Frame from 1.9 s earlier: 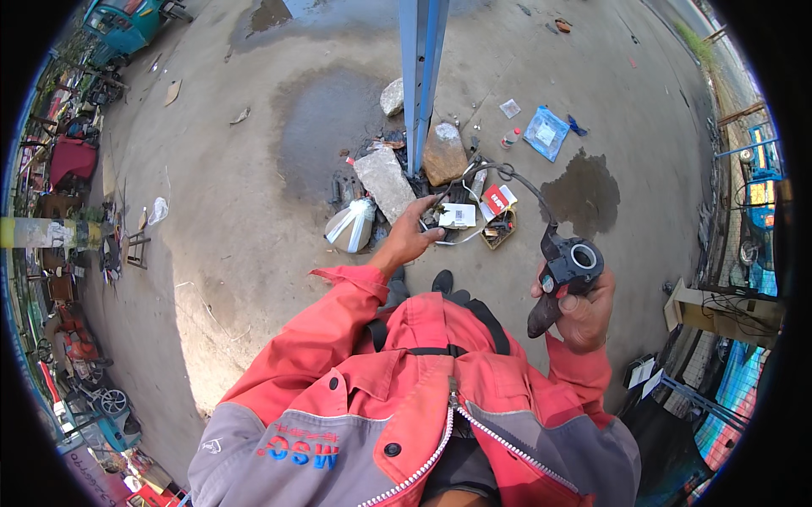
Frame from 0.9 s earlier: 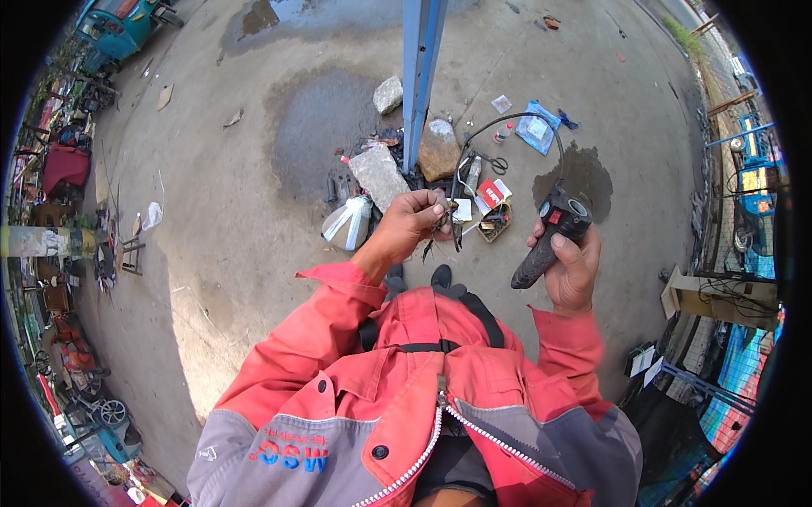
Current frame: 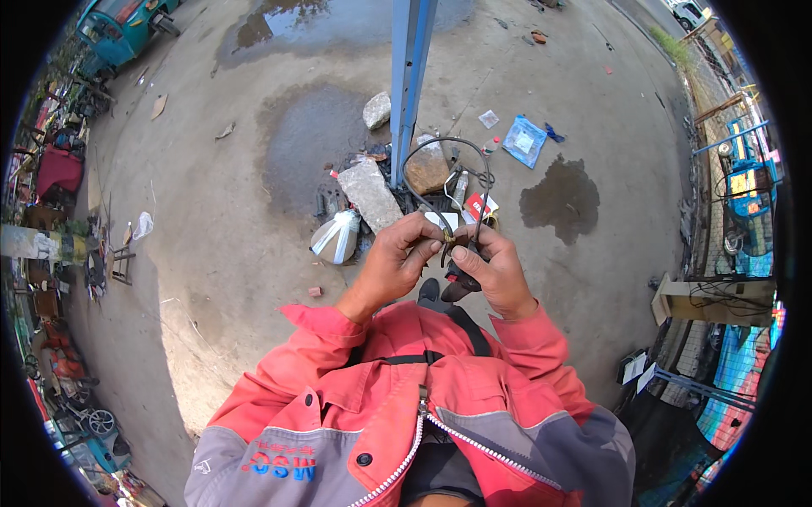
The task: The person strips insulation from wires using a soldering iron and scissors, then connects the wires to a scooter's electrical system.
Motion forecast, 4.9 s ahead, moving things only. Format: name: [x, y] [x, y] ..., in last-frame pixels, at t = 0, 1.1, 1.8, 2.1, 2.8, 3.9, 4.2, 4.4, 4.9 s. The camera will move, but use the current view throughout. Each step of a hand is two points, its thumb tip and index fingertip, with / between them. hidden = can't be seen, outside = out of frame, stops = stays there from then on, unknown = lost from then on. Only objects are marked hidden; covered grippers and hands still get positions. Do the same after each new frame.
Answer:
black throttle grip with cable: [462, 275] [459, 273] [459, 258] [453, 249] [444, 237] [445, 248] [452, 239] [448, 229] [461, 222]
left hand: [437, 244]/[435, 241] [431, 232]/[431, 237] [436, 228]/[437, 222] [434, 221]/[437, 214] [433, 232]/[433, 229] [437, 233]/[441, 225] [437, 204]/[436, 199] [433, 195]/[427, 193] [435, 201]/[438, 208]
right hand: [457, 253]/[453, 244] [461, 235]/[450, 242] [458, 222]/[452, 235] [457, 214]/[449, 226] [446, 226]/[445, 231] [447, 229]/[444, 229] [456, 204]/[448, 205] [457, 201]/[452, 199] [451, 212]/[458, 205]

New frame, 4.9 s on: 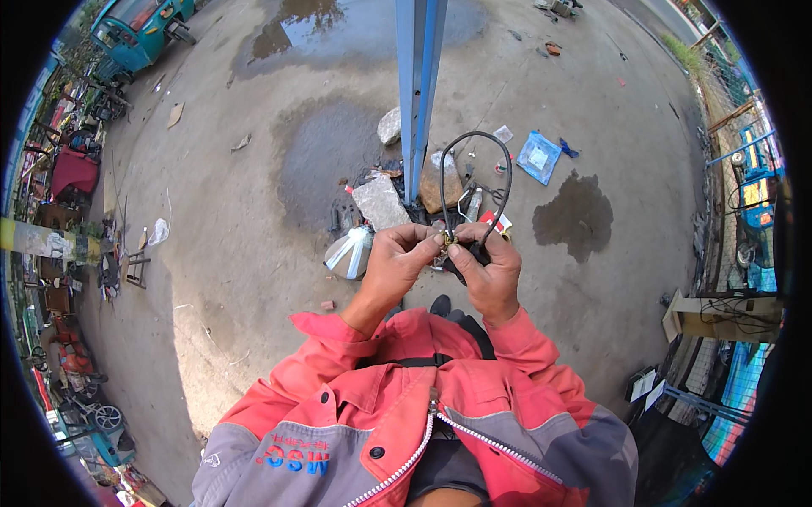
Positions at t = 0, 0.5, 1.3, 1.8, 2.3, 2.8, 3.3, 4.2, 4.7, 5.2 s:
black throttle grip with cable: [464, 257] [462, 269] [453, 285] [452, 286] [448, 292] [448, 293] [446, 286] stops
left hand: [440, 237]/[443, 243] [439, 244]/[439, 253] [431, 243]/[434, 247] [439, 252]/[438, 252] [436, 261]/[436, 255] [424, 256]/[425, 245] [427, 255]/[426, 250] [434, 253]/[432, 250] [430, 245]/[430, 246] [436, 246]/[434, 251]
right hand: [454, 248]/[461, 241] [456, 253]/[461, 246] [456, 252]/[451, 243] [458, 248]/[453, 255] [455, 249]/[448, 258] [452, 250]/[446, 258] [450, 256]/[443, 252] [457, 251]/[448, 246] [449, 257]/[445, 254] [444, 256]/[439, 252]

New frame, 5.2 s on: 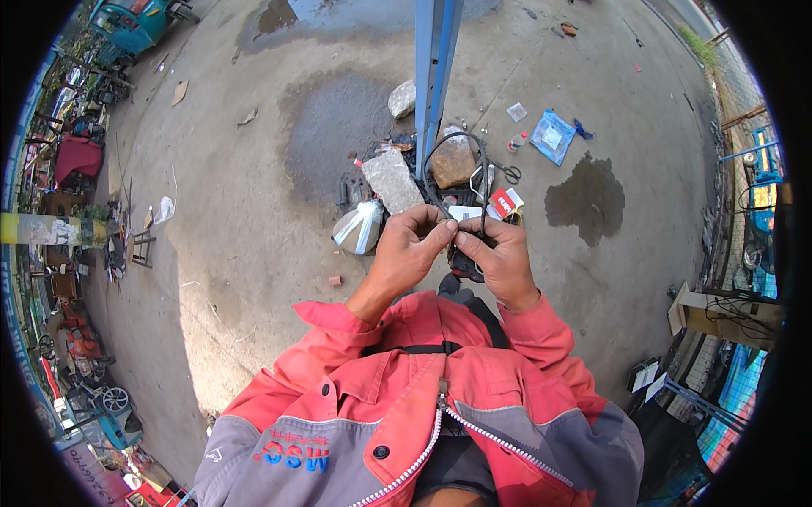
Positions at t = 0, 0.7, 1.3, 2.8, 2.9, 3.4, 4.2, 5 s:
black throttle grip with cable: [464, 262] [467, 272] [474, 281] [492, 287] [493, 286] [498, 288] [500, 289] [505, 289]
left hand: [453, 224]/[450, 229] [423, 197]/[430, 214] [442, 211]/[441, 226] [469, 249]/[461, 224] [470, 248]/[462, 225] [470, 240]/[464, 228] [467, 247]/[462, 235] [476, 248]/[472, 237]
right hand: [461, 234]/[456, 231] [471, 233]/[461, 229] [466, 255]/[461, 249] [495, 249]/[485, 253] [495, 250]/[485, 254] [497, 254]/[486, 253] [491, 262]/[486, 253] [505, 250]/[496, 253]

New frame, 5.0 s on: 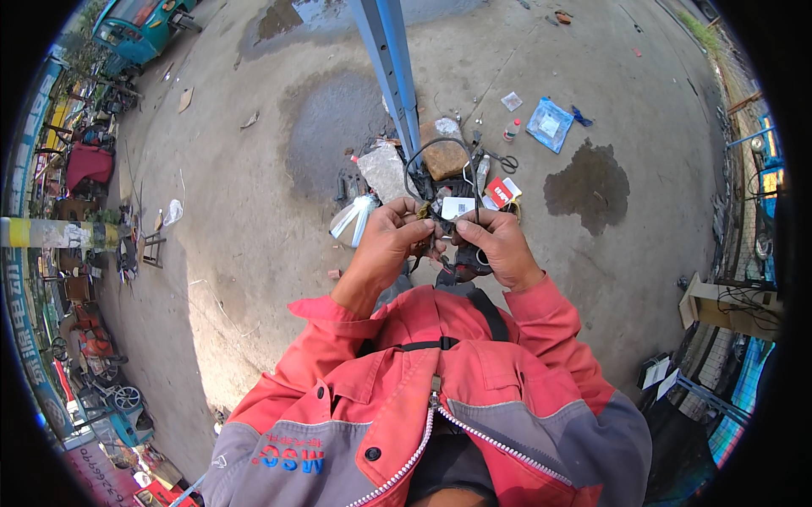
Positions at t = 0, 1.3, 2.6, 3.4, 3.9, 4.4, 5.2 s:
black throttle grip with cable: [466, 265] [469, 211] [520, 259] [516, 270] [479, 271] [373, 353] [255, 432]
black scissors: [501, 161] [501, 161] [501, 161] [509, 179] [524, 212] [463, 201] [284, 254]
left hand: [430, 221]/[427, 211] [461, 220]/[457, 212] [532, 260]/[530, 263] [523, 270]/[523, 275] [486, 266]/[491, 272] [373, 350]/[382, 349] [254, 430]/[262, 431]
right hand: [463, 223]/[456, 228] [483, 166]/[469, 174] [520, 180]/[520, 180] [515, 199]/[520, 198] [532, 229]/[538, 226] [475, 210]/[481, 204] [310, 249]/[312, 238]

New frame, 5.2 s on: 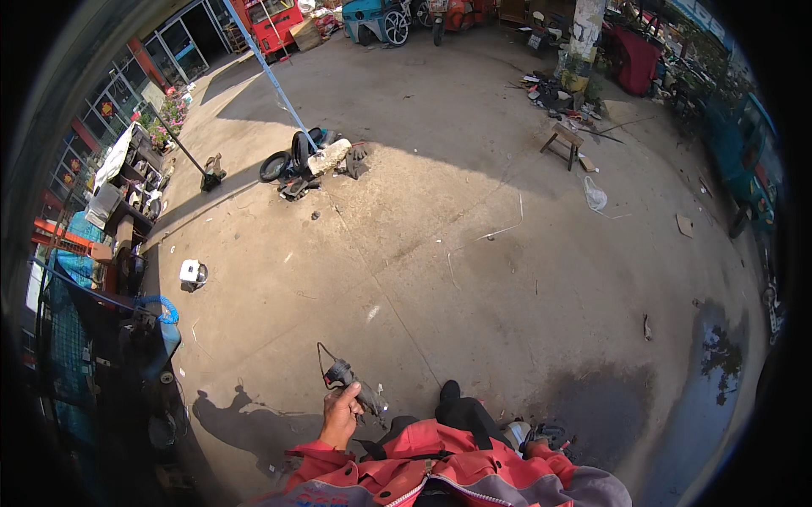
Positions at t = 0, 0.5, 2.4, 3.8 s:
black throttle grip with cable: [351, 384] [363, 222] [431, 22] outside
black scissors: [531, 424] [541, 312] [498, 76] [510, 33]
left hand: [356, 386]/[352, 397] [367, 221]/[363, 232] [430, 21]/[428, 23] outside
right hand: [521, 446]/[529, 444] [531, 327]/[534, 329] [493, 84]/[498, 87] [505, 37]/[507, 39]

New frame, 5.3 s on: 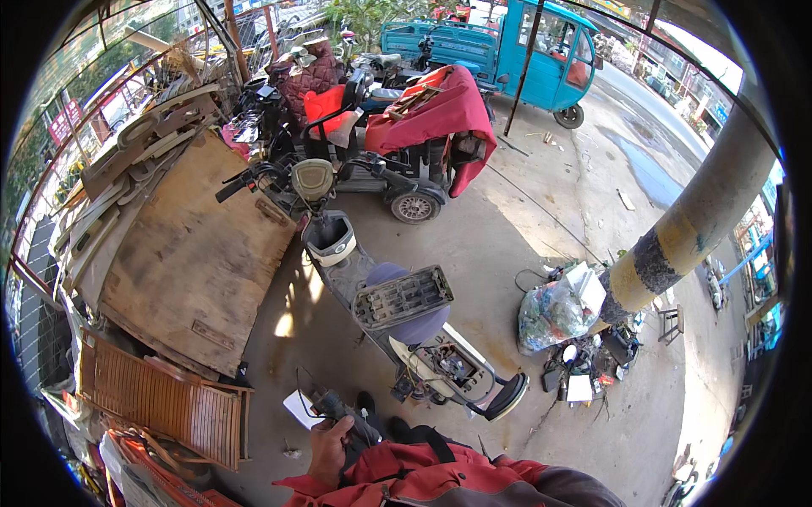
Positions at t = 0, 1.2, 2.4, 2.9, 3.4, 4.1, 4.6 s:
black throttle grip with cable: [343, 417] [356, 398] [365, 397] [372, 401] [369, 398] [365, 405] [370, 407]
black scissors: hidden [378, 461] [339, 424] [311, 430] [381, 425] [372, 416] [378, 420]
left hand: [350, 419]/[348, 423] [361, 405]/[353, 407] [365, 402]/[356, 400] [371, 405]/[365, 404] [372, 401]/[366, 398] [366, 401]/[357, 401] [370, 392]/[367, 395]
right hand: [481, 469]/[490, 468] [364, 466]/[370, 468] [325, 422]/[326, 431] [317, 428]/[317, 431] [368, 428]/[368, 432] [354, 407]/[362, 409] [359, 412]/[360, 415]

